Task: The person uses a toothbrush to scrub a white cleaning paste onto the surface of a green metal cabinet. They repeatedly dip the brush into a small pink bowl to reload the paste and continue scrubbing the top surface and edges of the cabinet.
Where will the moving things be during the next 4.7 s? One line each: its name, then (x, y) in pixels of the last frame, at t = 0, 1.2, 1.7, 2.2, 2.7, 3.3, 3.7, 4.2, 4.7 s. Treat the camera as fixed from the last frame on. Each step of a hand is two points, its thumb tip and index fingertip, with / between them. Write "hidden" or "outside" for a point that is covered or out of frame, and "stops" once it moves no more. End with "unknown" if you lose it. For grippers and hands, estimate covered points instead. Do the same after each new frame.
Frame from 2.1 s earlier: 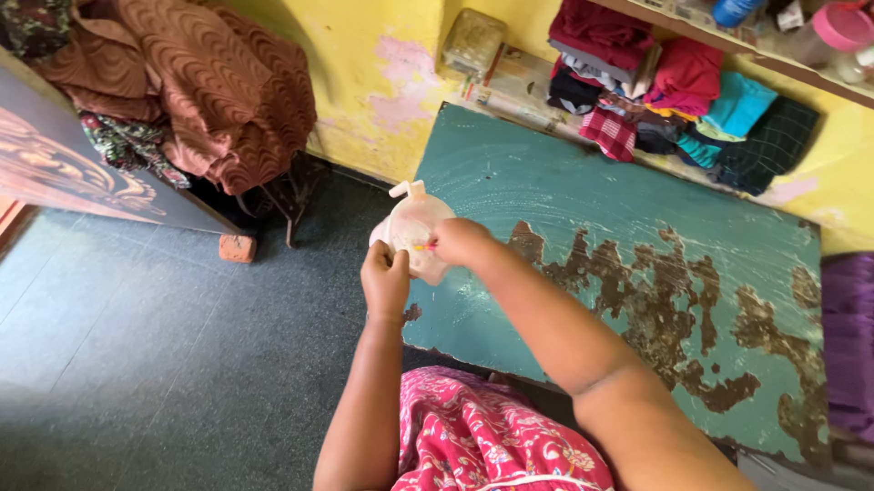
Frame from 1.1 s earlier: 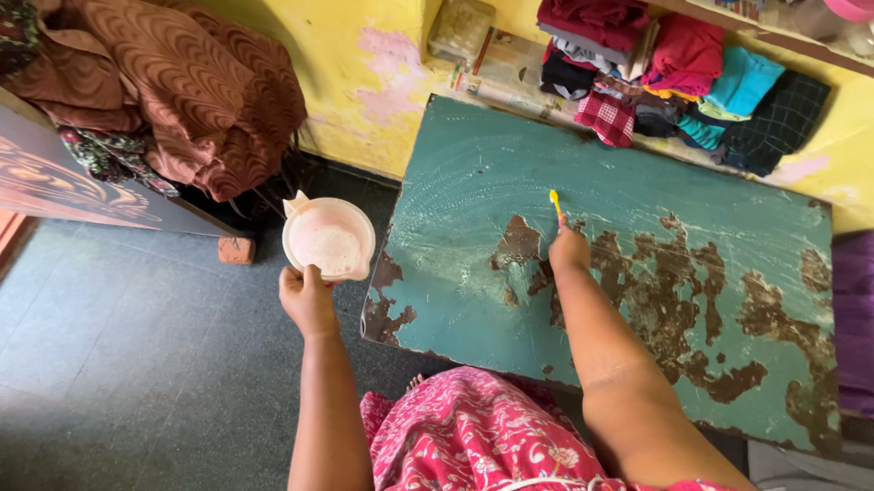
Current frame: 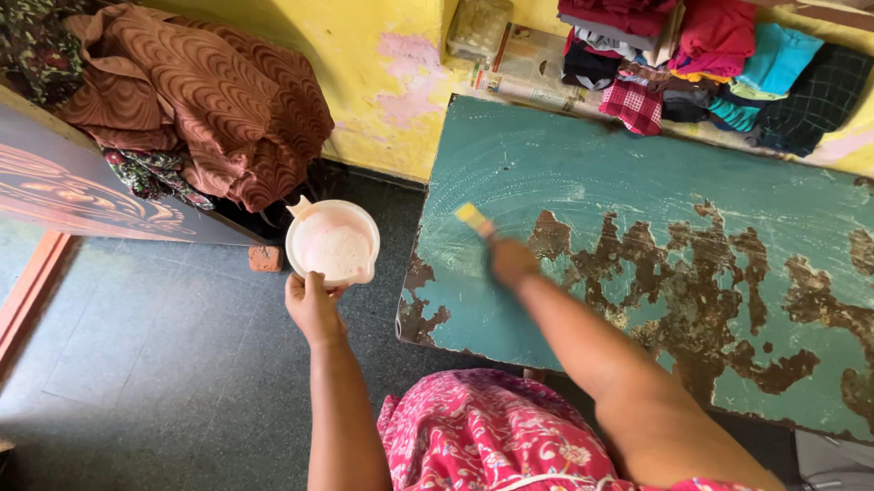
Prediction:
small pale pink plastic bowl: (332, 243) (336, 262) (360, 247) (411, 229) (449, 227) (559, 269) (642, 292) (782, 328) (742, 299)
yellow and pink toothbrush: (482, 226) (491, 195) (443, 266) (573, 239) (713, 271) (689, 282) (833, 289) (821, 355) (833, 341)
left hand: (315, 272)/(318, 272) (316, 291)/(317, 286) (341, 279)/(339, 269) (389, 256)/(388, 248) (426, 252)/(424, 252) (531, 291)/(532, 288) (613, 306)/(610, 308) (751, 332)/(742, 336) (715, 304)/(708, 308)
right hand: (494, 242)/(497, 247) (498, 197)/(504, 220) (463, 292)/(454, 270) (579, 265)/(580, 266) (716, 285)/(698, 299) (693, 316)/(687, 320) (837, 318)/(818, 310) (835, 359)/(818, 349) (829, 370)/(820, 374)

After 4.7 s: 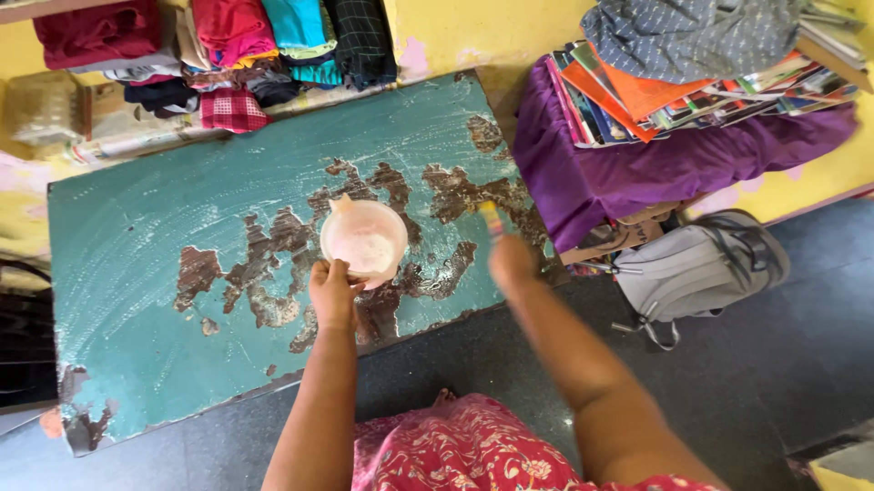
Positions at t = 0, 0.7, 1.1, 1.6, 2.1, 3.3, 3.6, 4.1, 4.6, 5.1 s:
small pale pink plastic bowl: (363, 241) (304, 261) (289, 260) (251, 262) (210, 269) (58, 337) (95, 329) (110, 316) (108, 317) (95, 324)
yellow and pink toothbrush: (493, 222) (475, 221) (517, 199) (367, 277) (406, 242) (382, 243) (414, 244) (388, 247) (309, 275) (409, 247)
left hand: (341, 260)/(340, 265) (282, 287)/(285, 289) (268, 290)/(269, 290) (235, 294)/(237, 294) (195, 302)/(197, 304) (42, 378)/(42, 376) (77, 369)/(80, 369) (95, 356)/(93, 354) (92, 357)/(92, 355) (81, 363)/(80, 361)
right hand: (501, 248)/(502, 253) (478, 248)/(479, 250) (519, 217)/(523, 201) (379, 286)/(390, 303) (412, 267)/(414, 271) (386, 266)/(397, 272) (408, 272)/(420, 264) (399, 277)/(404, 267) (321, 302)/(322, 293) (422, 277)/(419, 260)

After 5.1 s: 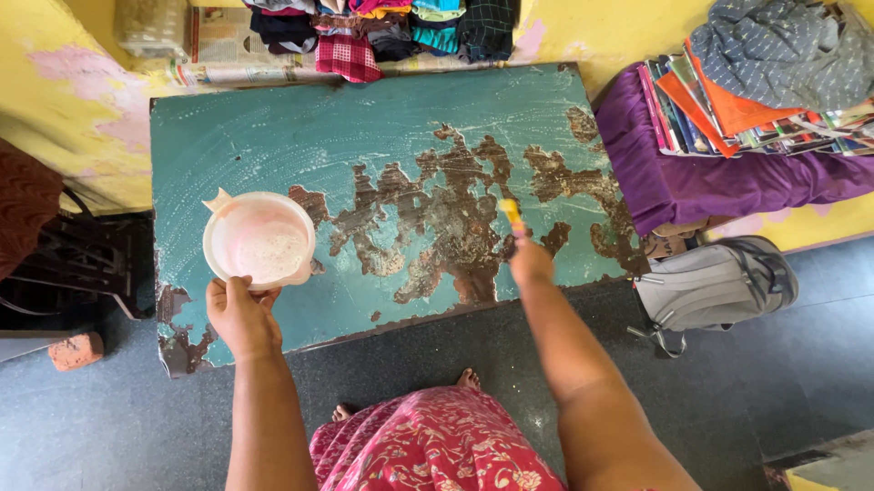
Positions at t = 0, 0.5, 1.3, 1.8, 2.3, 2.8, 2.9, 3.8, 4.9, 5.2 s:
small pale pink plastic bowl: (258, 240) (283, 238) (327, 266) (191, 302) (134, 295) (119, 267) (118, 270) (16, 315) (64, 319) (74, 328)
yellow and pink toothbrush: (515, 222) (398, 261) (350, 266) (362, 254) (440, 214) (265, 281) (325, 246) (296, 273) (232, 341) (415, 263)
left hand: (242, 276)/(239, 275) (262, 270)/(260, 271) (306, 288)/(303, 297) (178, 334)/(176, 343) (119, 331)/(116, 337) (104, 307)/(102, 313) (103, 309)/(99, 317) outside (38, 354)/(34, 369) (48, 366)/(44, 377)
right hand: (524, 252)/(520, 236) (420, 282)/(409, 265) (366, 267)/(371, 271) (368, 273)/(370, 283) (443, 227)/(444, 229) (291, 294)/(284, 288) (342, 266)/(335, 259) (317, 301)/(306, 285) (254, 362)/(260, 348) (414, 281)/(420, 278)

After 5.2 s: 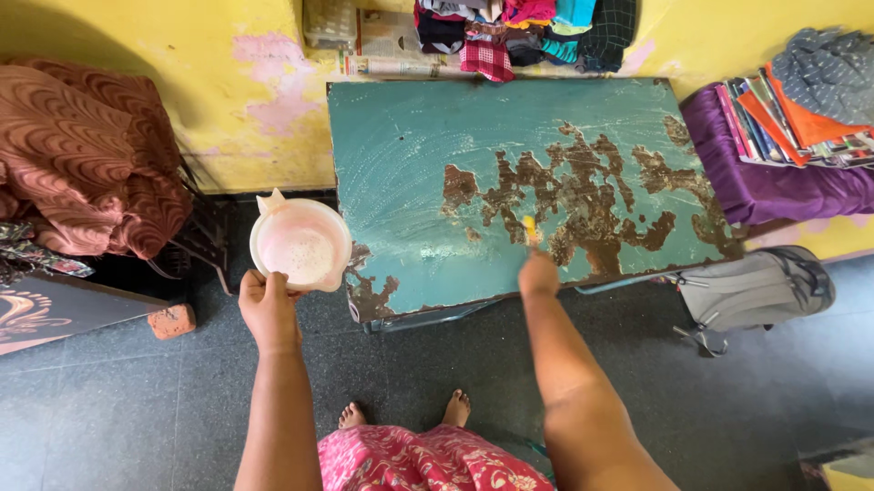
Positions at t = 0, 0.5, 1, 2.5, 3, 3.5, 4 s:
small pale pink plastic bowl: (300, 244) (330, 248) (357, 236) (499, 181) (543, 183) (562, 169) (592, 182)
yellow and pink toothbrush: (531, 236) (408, 257) (506, 229) (574, 174) (594, 191) (582, 230) (644, 216)
left hand: (279, 273)/(276, 282) (308, 277)/(308, 285) (336, 263)/(335, 271) (475, 194)/(474, 199) (521, 193)/(516, 200) (541, 180)/(538, 184) (577, 202)/(574, 204)
right hand: (532, 250)/(533, 251) (419, 266)/(422, 281) (507, 245)/(507, 255) (600, 185)/(586, 185) (614, 201)/(606, 200) (601, 252)/(592, 241) (655, 224)/(637, 240)

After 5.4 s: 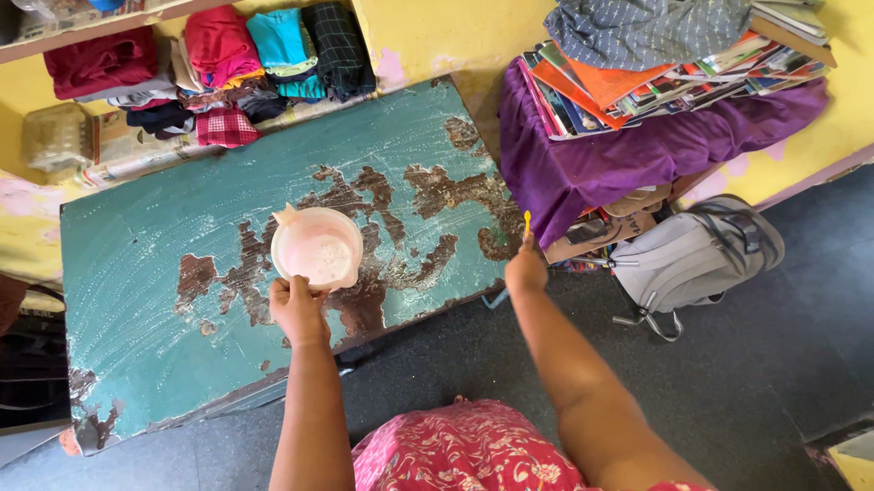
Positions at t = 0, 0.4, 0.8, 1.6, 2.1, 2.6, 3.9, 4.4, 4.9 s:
small pale pink plastic bowl: (317, 248) (339, 247) (338, 249) (423, 245) (384, 239) (394, 224) (398, 224) (374, 240) (321, 268)
yellow and pink toothbrush: (527, 230) (441, 271) (449, 256) (442, 252) (505, 241) (509, 254) (530, 261) (521, 276) (506, 301)
left hand: (301, 277)/(298, 282) (320, 272)/(316, 278) (319, 274)/(317, 279) (402, 263)/(399, 265) (367, 262)/(366, 263) (377, 247)/(376, 250) (380, 246)/(378, 248) (355, 267)/(355, 267) (298, 293)/(298, 285)
right hand: (521, 252)/(534, 232) (459, 292)/(456, 285) (463, 280)/(456, 268) (448, 253)/(454, 255) (519, 251)/(515, 243) (519, 275)/(515, 266) (538, 289)/(536, 282) (522, 310)/(521, 299) (513, 325)/(514, 299)

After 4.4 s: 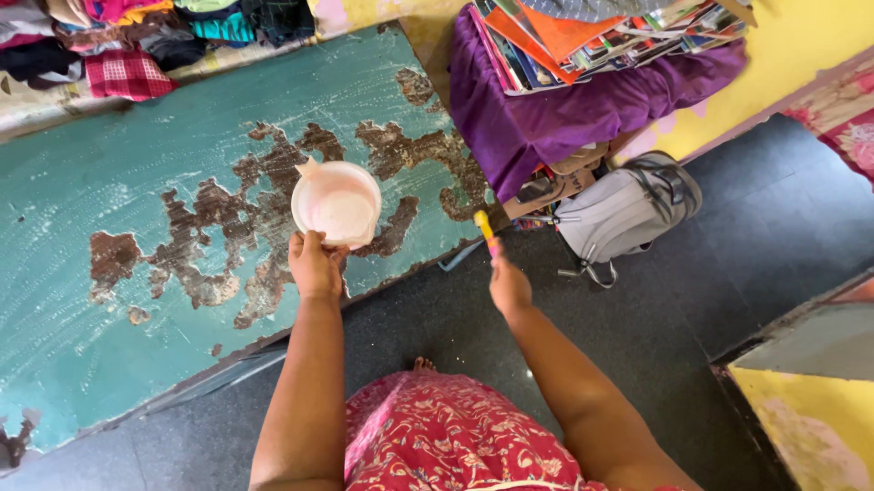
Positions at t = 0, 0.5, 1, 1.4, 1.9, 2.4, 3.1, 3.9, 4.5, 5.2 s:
small pale pink plastic bowl: (336, 203) (278, 236) (201, 270) (129, 313) (98, 339) (134, 344) (99, 392) outside outside outside
yellow and pink toothbrush: (489, 236) (476, 262) (385, 291) (274, 350) (285, 305) (120, 361) (316, 265) (350, 280) (331, 292) (253, 306)
left hand: (316, 234)/(316, 233) (253, 266)/(251, 257) (176, 306)/(172, 298) (109, 355)/(104, 340) (83, 375)/(81, 375) (109, 372)/(112, 377) (86, 429)/(91, 431) outside outside outside
right hand: (491, 270)/(489, 259) (484, 285)/(484, 259) (404, 313)/(408, 310) (307, 366)/(296, 348) (303, 332)/(311, 315) (148, 356)/(144, 346) (323, 271)/(323, 268) (348, 296)/(357, 300) (320, 306)/(342, 304) (242, 328)/(269, 321)

